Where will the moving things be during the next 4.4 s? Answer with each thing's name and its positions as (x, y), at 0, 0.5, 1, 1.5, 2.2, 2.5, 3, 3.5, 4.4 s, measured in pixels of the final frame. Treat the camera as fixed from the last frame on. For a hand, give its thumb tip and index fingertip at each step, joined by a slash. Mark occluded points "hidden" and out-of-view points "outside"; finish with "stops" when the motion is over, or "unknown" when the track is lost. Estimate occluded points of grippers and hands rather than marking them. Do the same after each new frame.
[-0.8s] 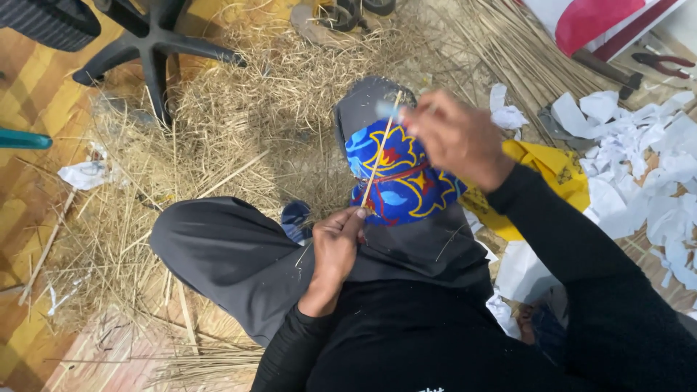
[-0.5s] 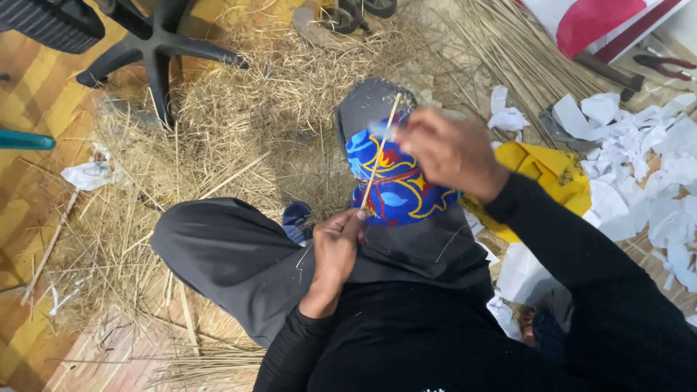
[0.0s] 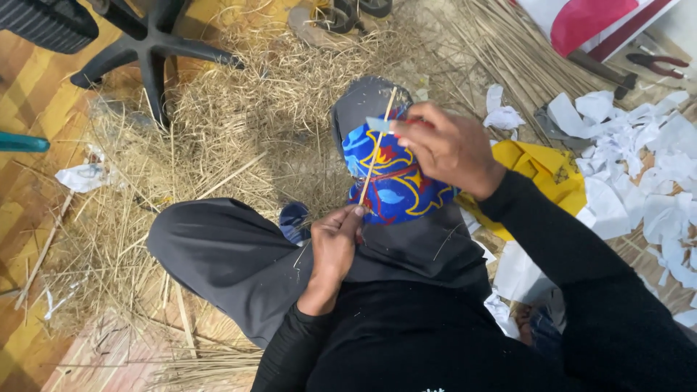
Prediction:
thin bamboo stick: (376, 152) (376, 152) (378, 151) (384, 146) (386, 127) (385, 123) (392, 123) (388, 125) (384, 126)
small knife with red handle: (390, 127) (393, 121) (411, 86) (402, 130) (391, 151) (383, 168) (407, 120) (383, 181) (382, 171)
left hand: (360, 211)/(367, 212) (361, 212)/(369, 213) (360, 212)/(370, 213) (367, 202)/(376, 206) (365, 192)/(374, 194) (366, 186)/(375, 189) (369, 196)/(378, 199) (368, 200)/(376, 201) (363, 201)/(372, 202)
right hand: (403, 138)/(393, 130) (407, 133)/(404, 129) (429, 93)/(423, 100) (419, 143)/(415, 139) (400, 158)/(396, 149) (402, 173)/(392, 170) (420, 134)/(412, 125) (399, 187)/(388, 185) (399, 177)/(391, 173)

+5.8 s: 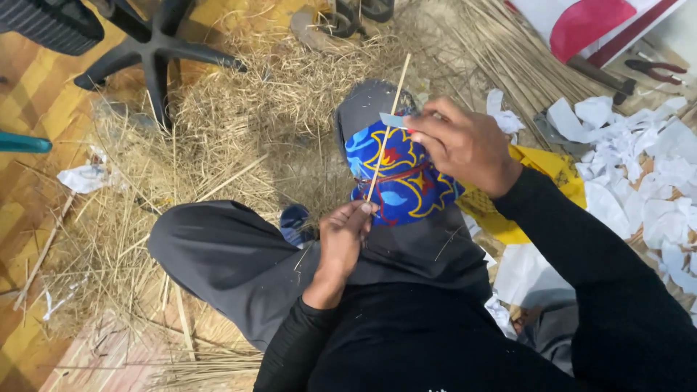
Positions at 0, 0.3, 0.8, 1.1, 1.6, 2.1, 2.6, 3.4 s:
small knife with red handle: (403, 123) (394, 141) (387, 165) (399, 132) (384, 180) (395, 136) (384, 174) (390, 145)
right hand: (418, 137)/(407, 127) (413, 149)/(404, 144) (403, 173)/(395, 174) (414, 141)/(412, 139) (402, 184)/(392, 184) (410, 146)/(401, 141) (399, 183)/(387, 178) (403, 154)/(396, 148)

